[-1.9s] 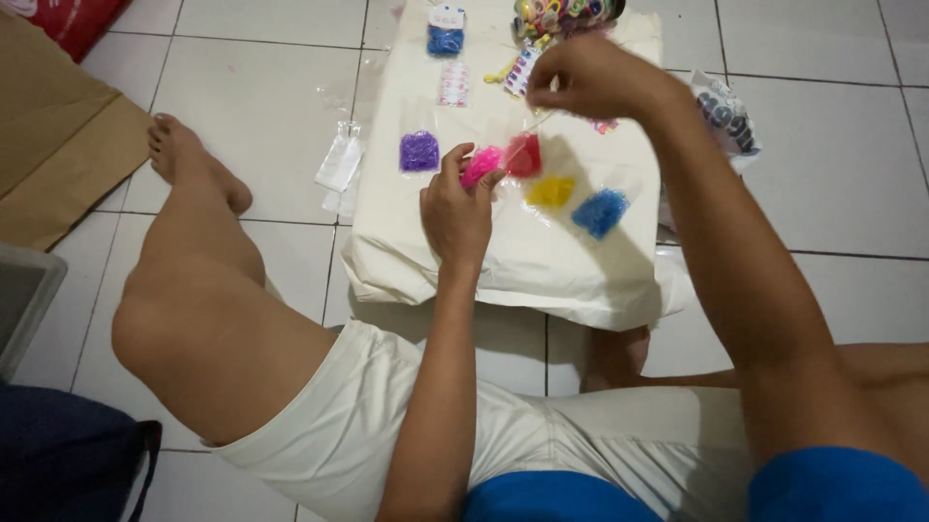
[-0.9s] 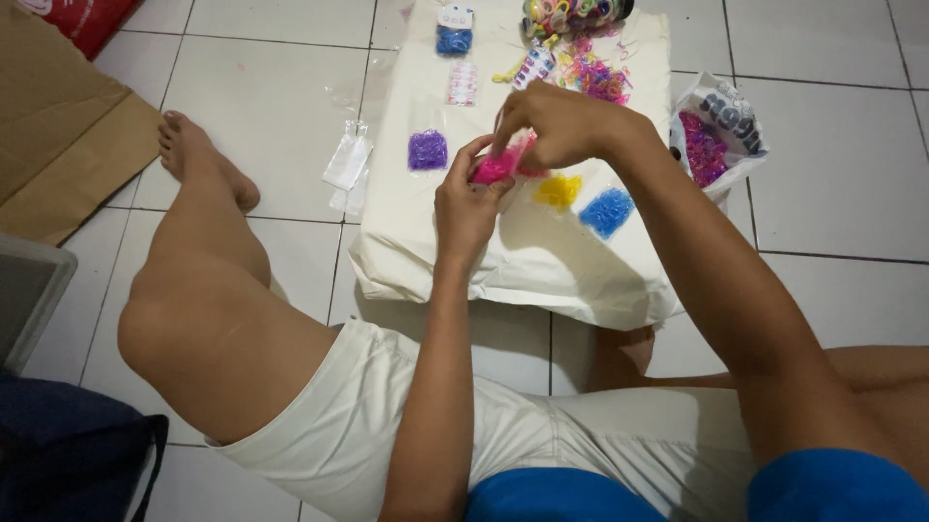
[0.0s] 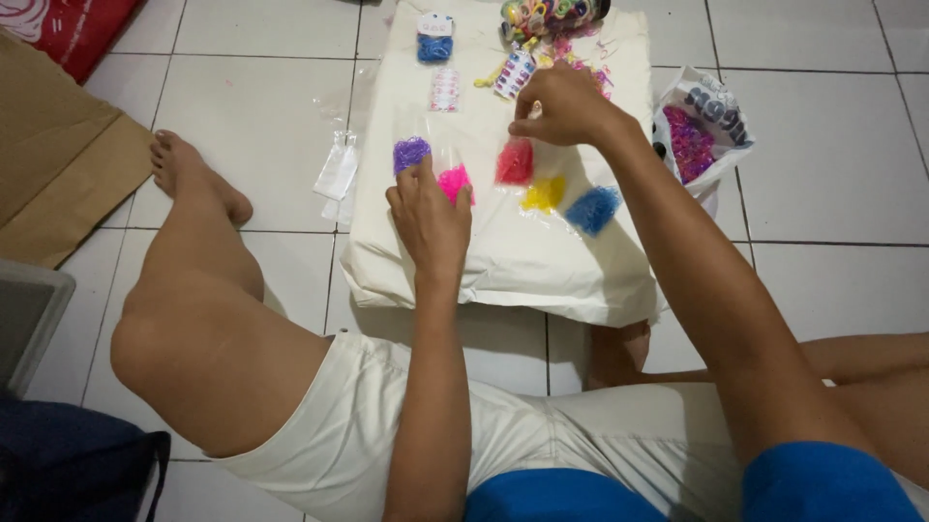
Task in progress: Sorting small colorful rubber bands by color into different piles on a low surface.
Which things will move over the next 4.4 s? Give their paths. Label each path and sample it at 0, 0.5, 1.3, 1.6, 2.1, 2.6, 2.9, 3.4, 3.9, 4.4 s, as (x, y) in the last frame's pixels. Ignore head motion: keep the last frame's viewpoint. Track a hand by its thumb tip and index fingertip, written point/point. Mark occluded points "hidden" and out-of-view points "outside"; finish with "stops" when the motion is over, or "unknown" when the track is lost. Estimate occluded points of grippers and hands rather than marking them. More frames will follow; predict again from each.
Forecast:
small bag of red rubber bands: (514, 162) (489, 162) (486, 169) (488, 170) (489, 174) (493, 175) (493, 176) (494, 174) (487, 182) (487, 182)
left hand: (464, 193)/(426, 158) (512, 178)/(489, 143) (503, 172)/(491, 160) (505, 179)/(487, 167) (504, 177)/(485, 165) (504, 183)/(477, 154) (504, 183)/(482, 153) (544, 200)/(518, 165) (496, 164)/(464, 144) (452, 184)/(432, 160)
right hand: (515, 132)/(526, 126) (500, 138)/(506, 128) (598, 129)/(598, 111) (598, 134)/(600, 113) (605, 120)/(603, 104) (589, 140)/(581, 125) (591, 136)/(578, 125) (583, 128)/(579, 122) (577, 135)/(570, 119) (562, 121)/(560, 107)

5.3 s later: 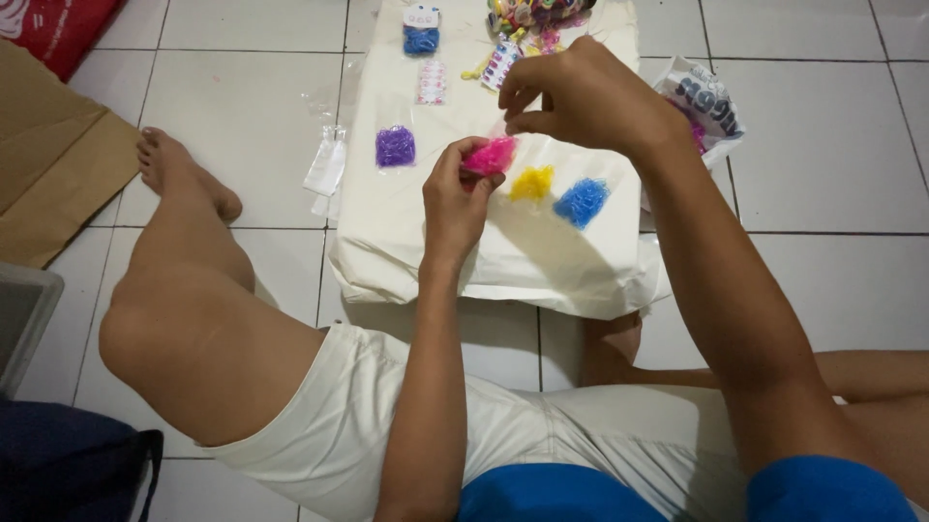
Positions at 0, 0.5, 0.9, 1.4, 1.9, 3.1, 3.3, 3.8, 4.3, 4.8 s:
small bag of pink rubber bands: (489, 157) (416, 170) (421, 169) (446, 153) (474, 152) (472, 177) (466, 170) (474, 158) (446, 160) (430, 177)
left hand: (491, 181)/(485, 144) (426, 190)/(405, 167) (428, 191)/(397, 167) (442, 160)/(429, 147) (471, 158)/(457, 129) (459, 151)/(439, 130) (424, 141)/(442, 126) (443, 147)/(416, 137) (435, 151)/(404, 125) (413, 161)/(389, 144)
right hand: (518, 126)/(513, 105) (598, 142)/(592, 126) (593, 139)/(587, 125) (551, 110)/(545, 96) (473, 119)/(468, 115) (458, 152)/(461, 144) (466, 136)/(463, 136) (476, 120)/(471, 79) (515, 81)/(510, 42) (592, 135)/(583, 122)

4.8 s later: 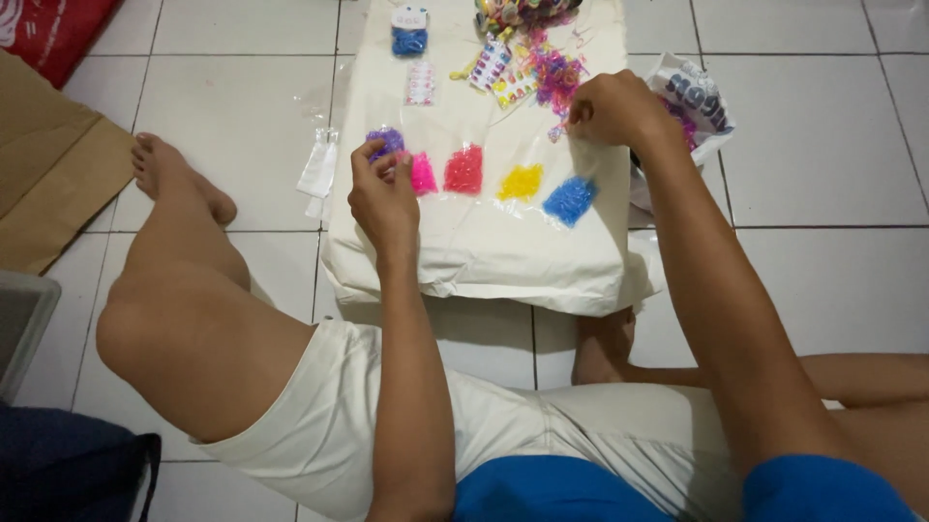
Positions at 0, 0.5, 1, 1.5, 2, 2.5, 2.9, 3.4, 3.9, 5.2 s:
small bag of pink rubber bands: (420, 174) (400, 176) stops
small bag of red rubber bands: (463, 170) (463, 170) (468, 173) (464, 171) (463, 163) (475, 169) (455, 163) (452, 176) (453, 177) (442, 169)
left hand: (406, 161)/(382, 145) (469, 169)/(436, 150) (482, 188)/(445, 142) (483, 189)/(452, 139) (496, 180)/(465, 126) (510, 194)/(481, 141) (480, 168)/(460, 143) (482, 184)/(455, 159) (474, 182)/(448, 151) (577, 209)/(548, 193)
right hand: (583, 133)/(574, 120) (568, 135)/(564, 120) (504, 122)/(501, 120) (487, 145)/(481, 143) (496, 140)/(484, 132) (498, 143)/(485, 145) (551, 52)/(535, 46) (557, 150)/(550, 140) (556, 149)/(553, 141) (569, 151)/(566, 141)

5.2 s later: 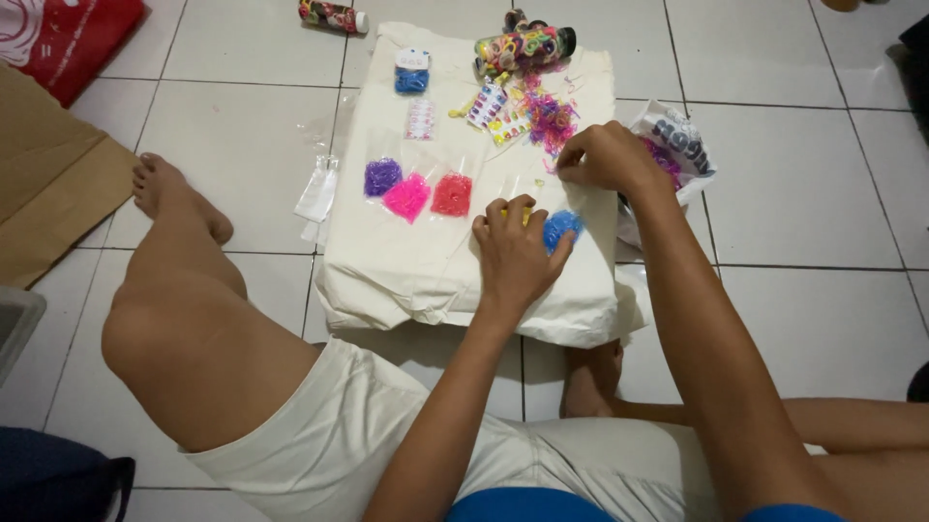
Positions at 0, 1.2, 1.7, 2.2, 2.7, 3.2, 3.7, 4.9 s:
small bag of blue rubber bands: (560, 229) (539, 201) (521, 207) (529, 209) (532, 203) (476, 181) (475, 181) (502, 194)
left hand: (573, 234)/(545, 218) (557, 220)/(531, 182) (547, 212)/(520, 176) (559, 234)/(533, 186) (552, 230)/(537, 182) (499, 179)/(470, 158) (498, 176)/(467, 159) (523, 208)/(503, 176)
right hand: (565, 178)/(563, 169) (561, 173)/(559, 168) (546, 219)/(532, 203) (535, 195)/(531, 197) (597, 204)/(565, 192) (573, 167)/(561, 160) (563, 163)/(554, 158) (563, 143)/(562, 136)

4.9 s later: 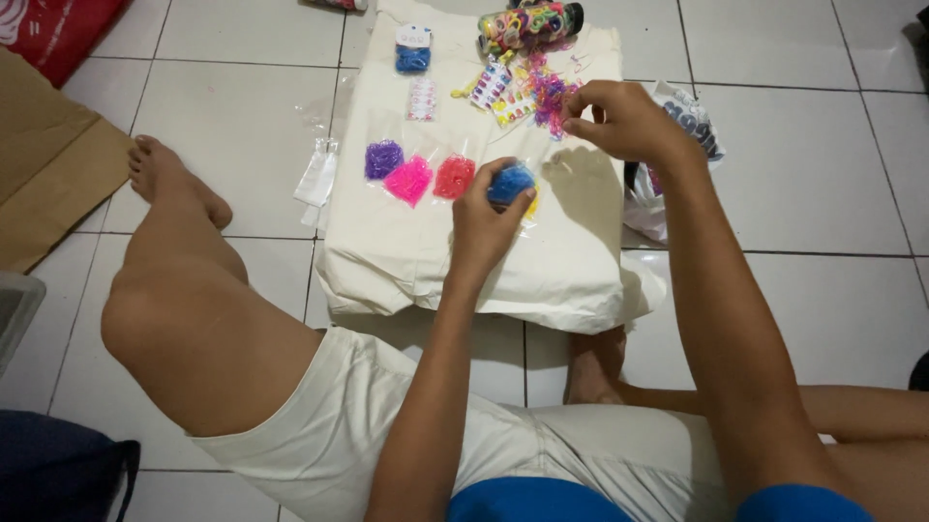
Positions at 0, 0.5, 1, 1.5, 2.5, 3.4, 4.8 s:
small bag of pink rubber bands: (408, 180) (408, 180) (422, 175) (482, 179) (510, 192) stops
small bag of blue rubber bands: (509, 183) (557, 212) stops
left hand: (531, 197)/(511, 164) (573, 222)/(545, 189) (435, 191)/(409, 168) (496, 192)/(468, 149) (524, 205)/(502, 167) (525, 210)/(504, 181) (525, 208)/(509, 172)
right hand: (572, 131)/(571, 123) (582, 133)/(582, 129) (581, 138)/(584, 134) (553, 144)/(554, 141) (526, 162)/(518, 160) (569, 160)/(567, 153) (541, 189)/(535, 195)

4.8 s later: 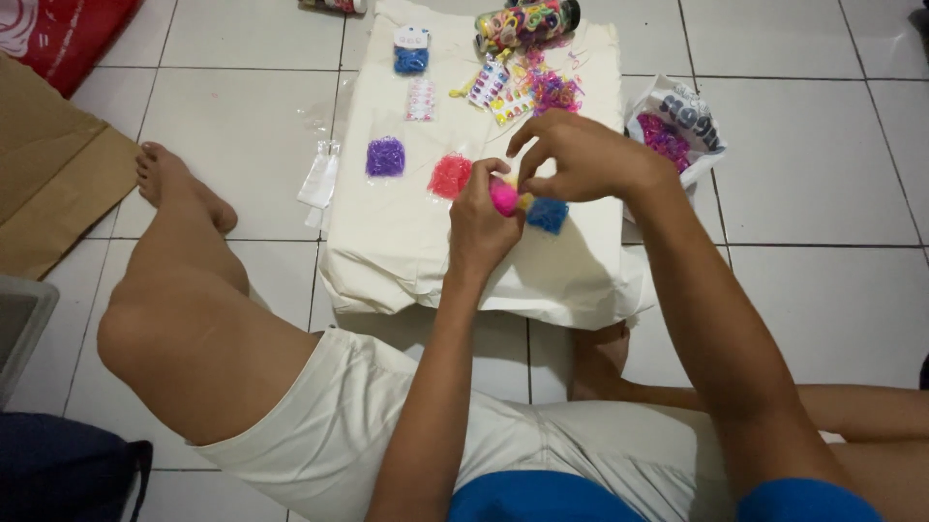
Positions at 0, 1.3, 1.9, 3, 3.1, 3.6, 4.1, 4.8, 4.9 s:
small bag of pink rubber bands: (502, 196) (476, 183) (477, 182) (479, 184) (479, 183) (482, 185) (427, 192) (417, 200) (417, 200)
left hand: (520, 205)/(503, 169) (503, 200)/(478, 155) (501, 199)/(475, 154) (495, 203)/(478, 161) (496, 205)/(476, 160) (497, 205)/(481, 161) (443, 205)/(415, 175) (557, 238)/(534, 194) (557, 239)/(534, 198)
right hand: (535, 186)/(529, 192) (557, 134)/(557, 129) (561, 141)/(561, 132) (565, 133)/(561, 132) (564, 138)/(557, 131) (550, 131)/(544, 125) (551, 140)/(553, 140) (579, 177)/(580, 177) (572, 178)/(574, 178)

